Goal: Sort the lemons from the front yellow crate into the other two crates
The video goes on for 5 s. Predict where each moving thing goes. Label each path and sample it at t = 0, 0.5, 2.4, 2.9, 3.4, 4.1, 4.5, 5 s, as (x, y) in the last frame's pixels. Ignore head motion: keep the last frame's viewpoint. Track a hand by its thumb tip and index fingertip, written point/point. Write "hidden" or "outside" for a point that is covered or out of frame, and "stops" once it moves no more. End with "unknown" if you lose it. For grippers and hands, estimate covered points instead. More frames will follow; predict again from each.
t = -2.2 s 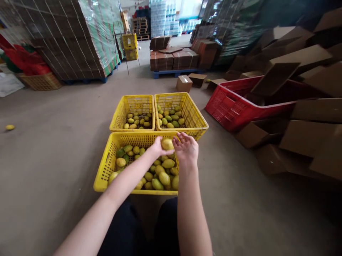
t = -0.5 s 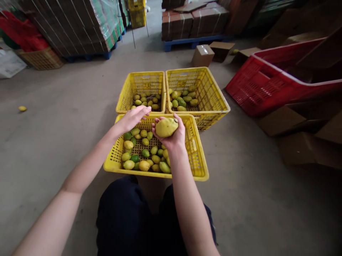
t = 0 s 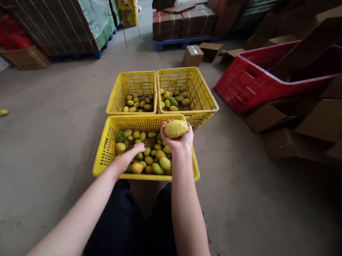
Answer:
large yellow lemon: (176, 129) (190, 128) (149, 129) (155, 124) (156, 126) (158, 116) (157, 117) (155, 121)
small yellow-green lemon: hidden hidden (134, 126) (140, 125) (140, 123) (140, 118) stops
right hand: (186, 122)/(177, 119) (199, 120)/(191, 119) (154, 116)/(150, 122) (157, 113)/(149, 120) (160, 113)/(151, 124) (152, 121)/(165, 109) (157, 118)/(162, 110) (150, 118)/(154, 117)

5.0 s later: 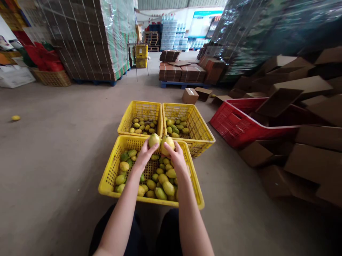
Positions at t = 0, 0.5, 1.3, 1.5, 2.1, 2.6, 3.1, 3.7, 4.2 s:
small yellow-green lemon: (154, 141) (152, 142) (149, 144) (150, 147) (148, 153) (147, 153) (140, 146) (139, 142) (143, 147)
left hand: (157, 143)/(155, 138) (152, 140)/(152, 138) (145, 137)/(150, 139) (145, 138)/(151, 137) (147, 140)/(151, 147) (146, 141)/(149, 147) (136, 142)/(141, 139) (134, 138)/(140, 137) (139, 137)/(147, 139)
right hand: (164, 142)/(166, 141) (170, 138)/(167, 140) (171, 139)/(167, 142) (172, 141)/(166, 142) (171, 141)/(163, 142) (171, 142)/(164, 140) (172, 145)/(164, 141) (171, 140)/(165, 139) (168, 139)/(159, 141)

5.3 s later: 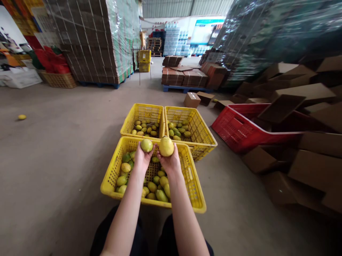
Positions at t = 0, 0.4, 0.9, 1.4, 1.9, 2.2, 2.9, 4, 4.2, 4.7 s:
large yellow lemon: (166, 146) (168, 149) (180, 150) (183, 150) (157, 162) (164, 177) hidden hidden hidden hidden
small yellow-green lemon: (146, 145) (149, 148) (158, 180) hidden hidden hidden hidden hidden hidden hidden
pointed pale yellow lemon: hidden hidden hidden hidden hidden hidden hidden (220, 193) (208, 192) (181, 132)
left hand: (140, 141)/(146, 138) (146, 139)/(151, 136) (164, 171)/(165, 178) unknown
right hand: (173, 142)/(163, 140) (173, 141)/(166, 141) (185, 143)/(180, 142) (189, 143)/(183, 142) (158, 153)/(156, 156) (162, 166)/(162, 169) (172, 177)/(174, 174) (226, 196)/(215, 185) (215, 194)/(207, 188) (176, 139)/(184, 130)

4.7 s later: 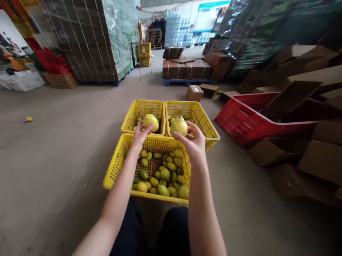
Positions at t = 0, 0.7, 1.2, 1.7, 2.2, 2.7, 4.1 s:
pointed pale yellow lemon: (178, 127) (170, 142) (164, 143) (166, 139) (166, 137) (164, 136) (162, 140)
round yellow and green lemon: (151, 122) (151, 138) (151, 140) (150, 136) (150, 136) (148, 135) hidden
left hand: (154, 126)/(149, 122) (154, 136)/(152, 136) (143, 130)/(154, 141) (154, 138)/(148, 131) (157, 143)/(147, 129) (153, 141)/(145, 129) unknown
right hand: (173, 134)/(182, 125) (168, 141)/(172, 137) (167, 135)/(161, 141) (163, 139)/(171, 136) (161, 141)/(173, 134) (158, 142)/(171, 135) (164, 138)/(164, 139)

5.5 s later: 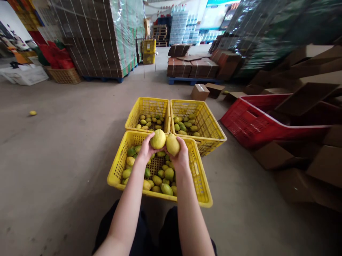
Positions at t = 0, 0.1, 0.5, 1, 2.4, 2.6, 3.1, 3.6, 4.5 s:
pointed pale yellow lemon: (173, 144) (173, 143) (177, 144) (175, 146) hidden (148, 139) (149, 141) (150, 139) (147, 139)
round yellow and green lemon: (158, 139) (156, 138) (145, 139) (147, 141) (157, 140) (174, 138) (163, 143) (164, 141) (167, 141)
left hand: (153, 133)/(158, 131) (150, 131)/(159, 132) (140, 134)/(145, 128) (142, 135)/(148, 131) (148, 133)/(154, 131) (142, 133)/(147, 132) (145, 133)/(149, 132) (145, 132)/(149, 130) (142, 137)/(147, 131)
right hand: (176, 136)/(171, 137) (177, 135)/(173, 136) (183, 139)/(177, 136) (180, 142)/(177, 139) (153, 143)/(157, 133) (178, 136)/(176, 128) (169, 135)/(163, 132) (172, 133)/(165, 132) (173, 134)/(168, 135)

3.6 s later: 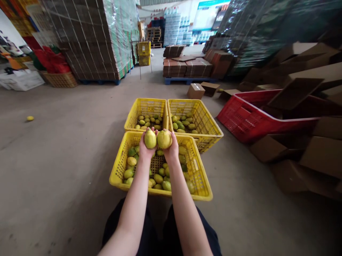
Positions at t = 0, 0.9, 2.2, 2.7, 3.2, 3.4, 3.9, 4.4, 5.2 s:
pointed pale yellow lemon: (150, 139) (147, 138) (147, 137) (146, 137) (153, 147) (155, 149) hidden hidden hidden
round yellow and green lemon: (164, 139) (167, 139) (167, 140) (167, 142) (175, 145) (178, 143) (162, 148) (180, 135) hidden
right hand: (170, 131)/(164, 130) (172, 132)/(167, 133) (174, 137)/(169, 135) (177, 137)/(168, 135) (183, 139)/(177, 137) (186, 138)/(179, 137) (167, 141)/(164, 142) (186, 130)/(184, 132) (164, 173)/(162, 170)

